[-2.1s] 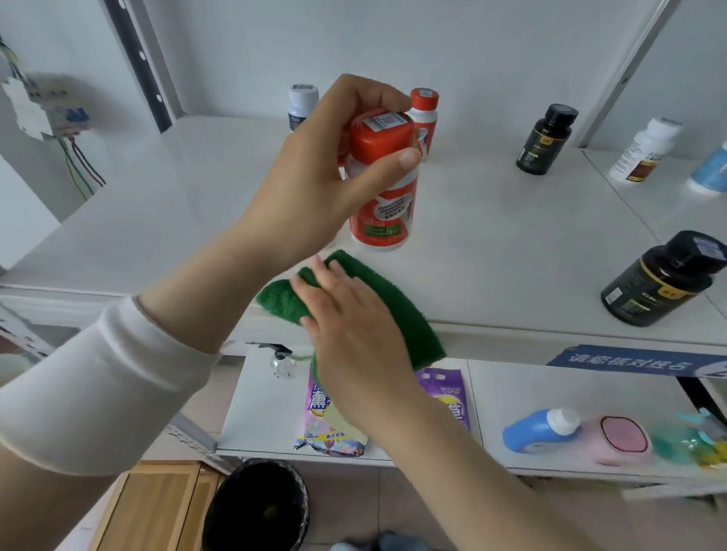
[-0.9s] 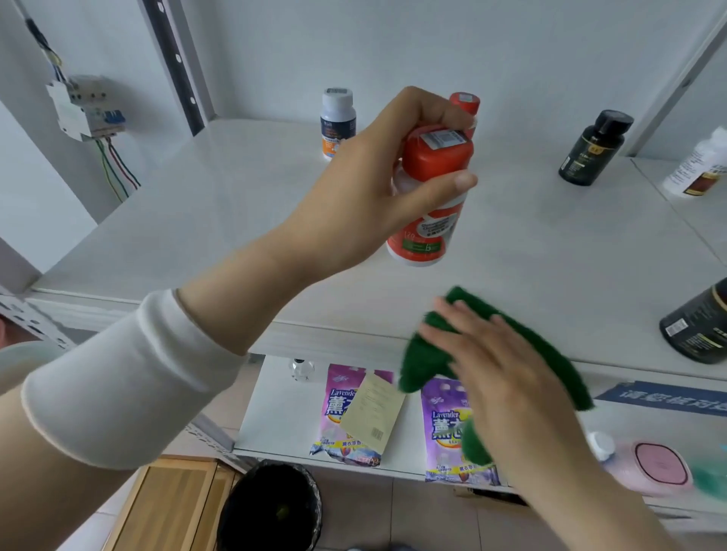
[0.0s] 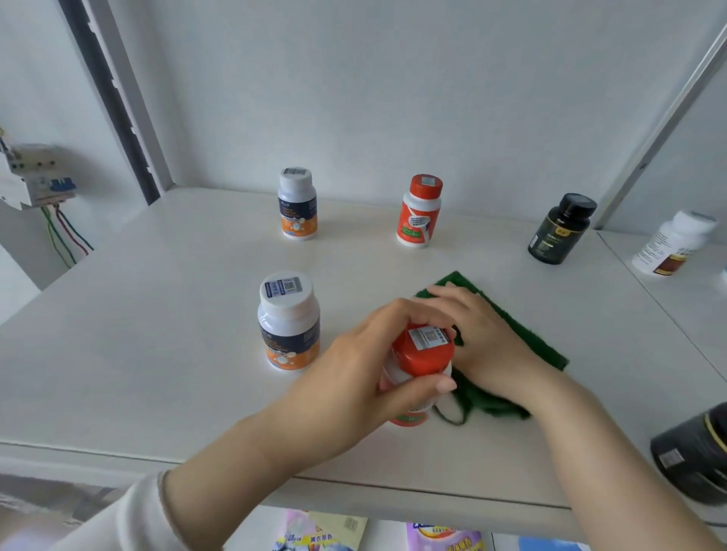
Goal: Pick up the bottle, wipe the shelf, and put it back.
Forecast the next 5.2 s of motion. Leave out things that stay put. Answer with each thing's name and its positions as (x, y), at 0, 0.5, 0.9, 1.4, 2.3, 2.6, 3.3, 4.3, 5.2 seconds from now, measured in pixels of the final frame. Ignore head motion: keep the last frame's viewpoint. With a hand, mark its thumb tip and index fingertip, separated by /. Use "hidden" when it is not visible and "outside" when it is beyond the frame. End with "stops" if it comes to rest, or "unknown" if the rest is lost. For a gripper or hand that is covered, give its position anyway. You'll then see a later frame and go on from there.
green cloth: (488, 347) (525, 390) (458, 307) (479, 329) outside outside outside (611, 345) (519, 273)
red and white bottle with red cap: (416, 375) (413, 370) (387, 387) (391, 391) (438, 352) (441, 355) (448, 362) stops
black bottle with black cap: (561, 229) (561, 229) (561, 229) (561, 229) (561, 229) (561, 229) (561, 229) (561, 219) (541, 169)
left hand: (462, 378)/(456, 324) (463, 375)/(453, 316) (432, 399)/(427, 340) (438, 402)/(437, 345) (484, 362)/(484, 305) (688, 358)/(661, 272) (642, 217)/(624, 187) (577, 200)/(579, 193) (559, 138)/(558, 127)
right hand: (415, 328)/(404, 290) (437, 353)/(437, 307) (410, 285)/(410, 259) (433, 305)/(423, 275) (561, 500)/(547, 488) outside outside (647, 392)/(593, 344) (496, 272)/(468, 244)

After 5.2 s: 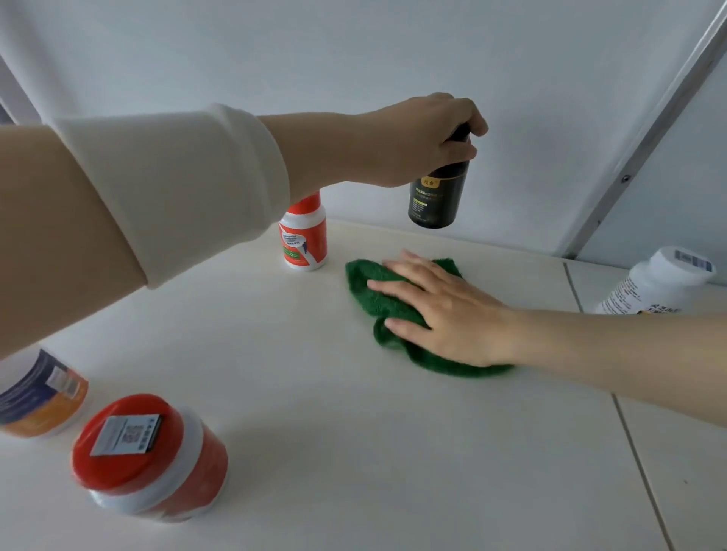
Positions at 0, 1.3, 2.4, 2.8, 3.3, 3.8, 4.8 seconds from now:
green cloth: (420, 316) (619, 441) (714, 454) outside outside outside outside
black bottle with black cap: (440, 182) (496, 283) (501, 268) stops
left hand: (470, 138)/(482, 122) (524, 259)/(543, 244) unknown
right hand: (384, 314)/(365, 272) (591, 477)/(528, 393) unknown

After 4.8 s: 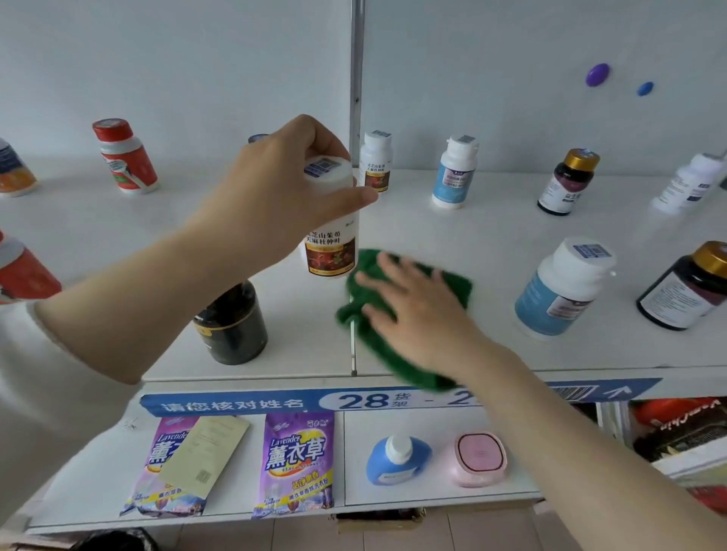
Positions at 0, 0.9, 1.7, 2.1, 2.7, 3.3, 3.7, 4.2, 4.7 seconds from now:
green cloth: (403, 318) (451, 293) (524, 281) (559, 275) (511, 234) (524, 246) (541, 261) (541, 264) (594, 336)
white bottle with brown label: (329, 218) (401, 288) (434, 260) stops
left hand: (377, 183)/(343, 155) (446, 277)/(423, 241) (639, 279)/(599, 234) (649, 294)/(627, 243) (476, 164)/(475, 141) (473, 160)/(475, 142) (638, 140)/(588, 140) (610, 284)/(608, 245) (595, 266)/(608, 223)
right hand: (366, 298)/(358, 265) (423, 264)/(429, 245) unknown

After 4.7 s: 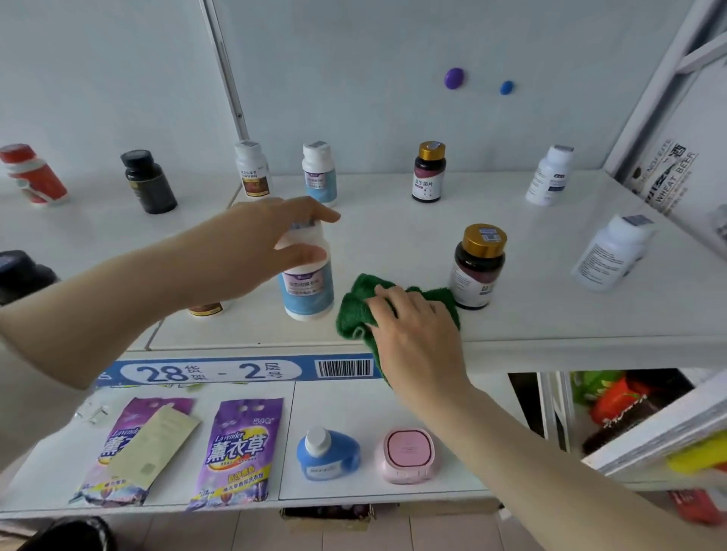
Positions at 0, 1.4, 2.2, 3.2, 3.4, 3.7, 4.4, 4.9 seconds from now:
green cloth: (392, 316) (499, 278) (471, 237) (457, 288) (499, 252) (501, 252) (516, 262) (569, 320)
dark bottle with gold cap: (477, 267) (438, 230) (385, 170) (375, 168) (392, 169) (417, 166) (466, 198) (468, 249)
left hand: (323, 246)/(346, 210) (473, 225)/(463, 195) (405, 164)/(405, 138) (393, 161)/(393, 140) (412, 162)/(411, 140) (442, 158)/(440, 131) (493, 198)/(495, 165) (490, 250)/(500, 215)
right hand: (377, 340)/(375, 313) (474, 250)/(471, 234) (438, 215)/(434, 204) (429, 302)/(401, 285) (472, 233)/(469, 216) (475, 232)/(469, 211) (493, 242)/(480, 225) (532, 284)/(519, 256)

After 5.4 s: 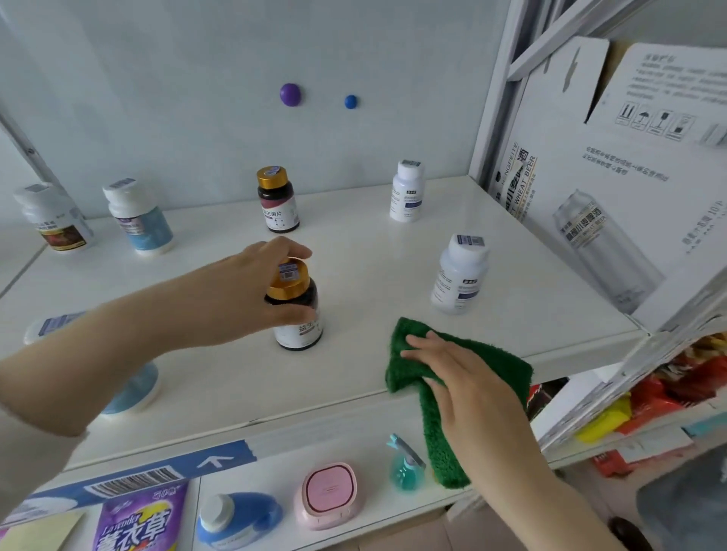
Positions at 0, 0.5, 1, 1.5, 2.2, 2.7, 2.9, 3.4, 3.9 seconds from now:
green cloth: (454, 386) (560, 340) (523, 274) (481, 210) (546, 327) (531, 277) (493, 363) (482, 257) (428, 239)
white bottle with navy stripe: (460, 274) (460, 274) (454, 273) (435, 244) (438, 248) (442, 257) (432, 245) (382, 226) (362, 210)
left hand: (324, 308)/(323, 250) (491, 271)/(501, 233) (476, 272)/(485, 239) (464, 242)/(466, 211) (460, 249)/(464, 219) (462, 256)/(469, 224) (458, 239)/(458, 206) (403, 213)/(401, 175) (384, 196)/(379, 159)
right hand: (424, 376)/(402, 352) (519, 317)/(496, 290) (498, 250)/(484, 240) (463, 195)/(457, 183) (510, 317)/(491, 312) (505, 263)/(493, 240) (476, 365)/(438, 336) (449, 245)/(437, 224) (405, 229)/(386, 213)

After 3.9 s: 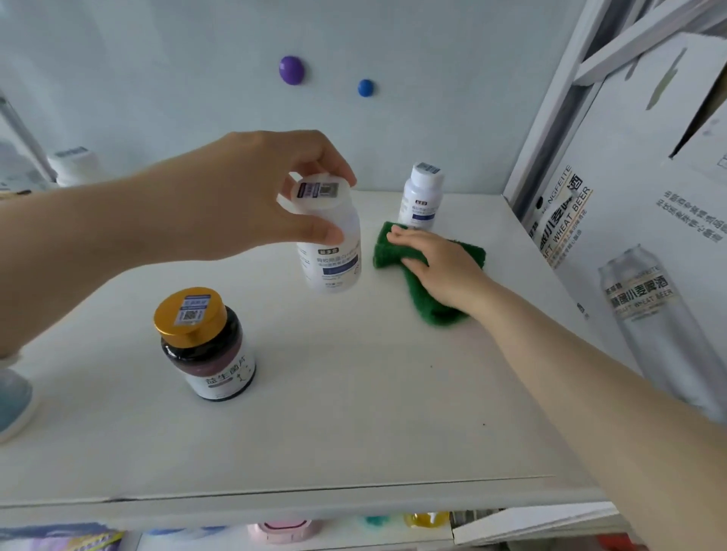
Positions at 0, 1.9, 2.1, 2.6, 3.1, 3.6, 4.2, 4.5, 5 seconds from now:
green cloth: (429, 270) outside outside outside outside outside outside outside outside
white bottle with navy stripe: (327, 234) (428, 352) stops
left hand: (351, 223)/(361, 169) (554, 504)/(539, 439) outside outside outside outside outside outside outside
right hand: (403, 254)/(384, 230) outside/(569, 530) outside unknown

